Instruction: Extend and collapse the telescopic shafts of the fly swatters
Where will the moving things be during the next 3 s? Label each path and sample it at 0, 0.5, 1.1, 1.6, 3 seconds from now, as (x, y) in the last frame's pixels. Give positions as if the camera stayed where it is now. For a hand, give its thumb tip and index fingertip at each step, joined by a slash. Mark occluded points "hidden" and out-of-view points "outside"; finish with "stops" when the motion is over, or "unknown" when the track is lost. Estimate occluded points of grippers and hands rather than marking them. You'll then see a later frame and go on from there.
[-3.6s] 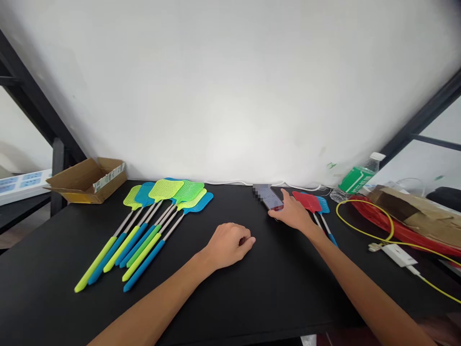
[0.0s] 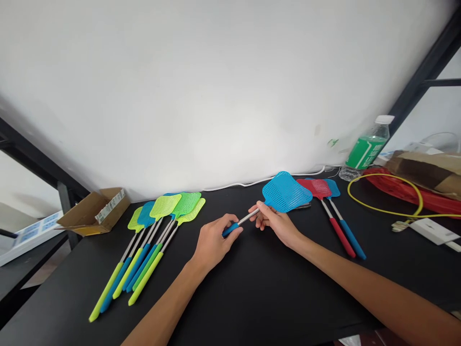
blue telescopic fly swatter: (258, 211) (260, 213) (261, 210) (261, 210) (269, 205)
left hand: (239, 228)/(238, 224) (241, 227)/(242, 232) (243, 231)/(240, 227) (242, 225)/(244, 239) (240, 226)/(236, 224)
right hand: (258, 201)/(249, 212) (259, 201)/(249, 213) (265, 196)/(252, 207) (268, 195)/(254, 206) (276, 190)/(264, 200)

